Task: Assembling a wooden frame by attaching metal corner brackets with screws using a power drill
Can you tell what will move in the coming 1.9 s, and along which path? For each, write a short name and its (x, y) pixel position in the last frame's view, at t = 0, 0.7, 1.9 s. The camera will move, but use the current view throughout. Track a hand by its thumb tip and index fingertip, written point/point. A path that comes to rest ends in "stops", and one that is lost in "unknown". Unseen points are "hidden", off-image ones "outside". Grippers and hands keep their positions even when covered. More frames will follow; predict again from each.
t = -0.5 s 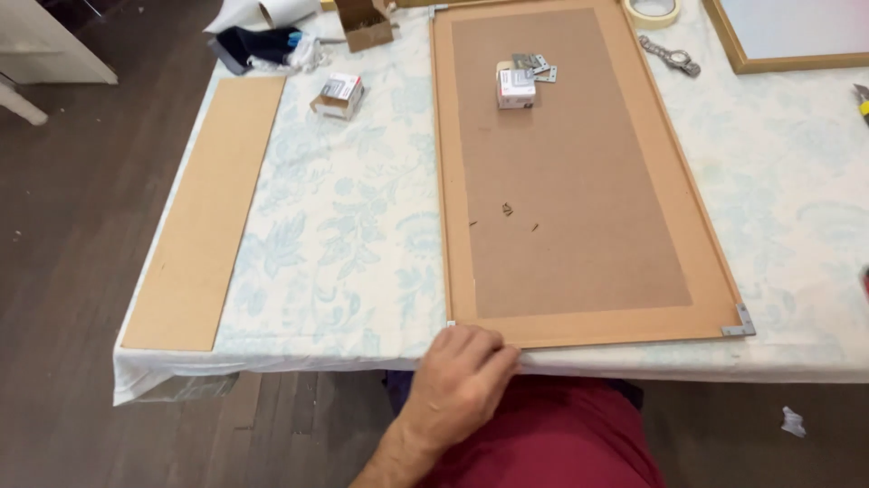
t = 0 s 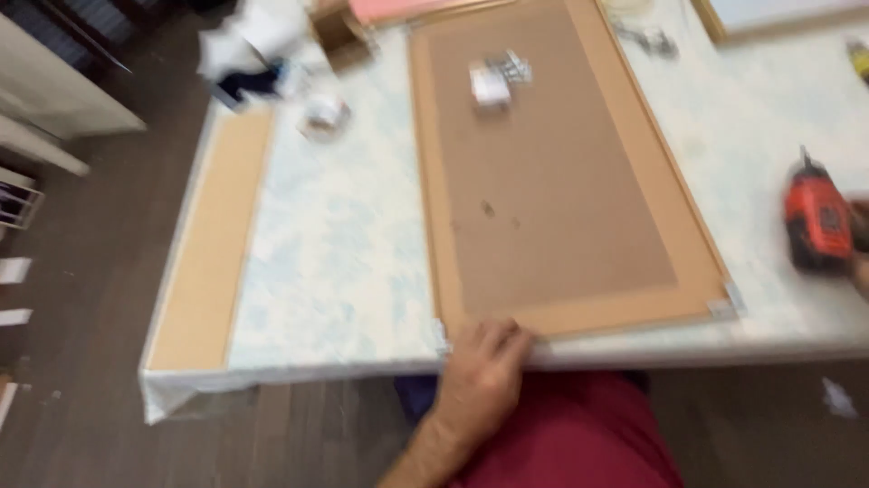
left hand: (512, 344)/(527, 337) (457, 347)/(446, 339) (443, 234)/(446, 239)
right hand: (813, 239)/(846, 201) (681, 277)/(676, 252) (517, 239)/(507, 244)

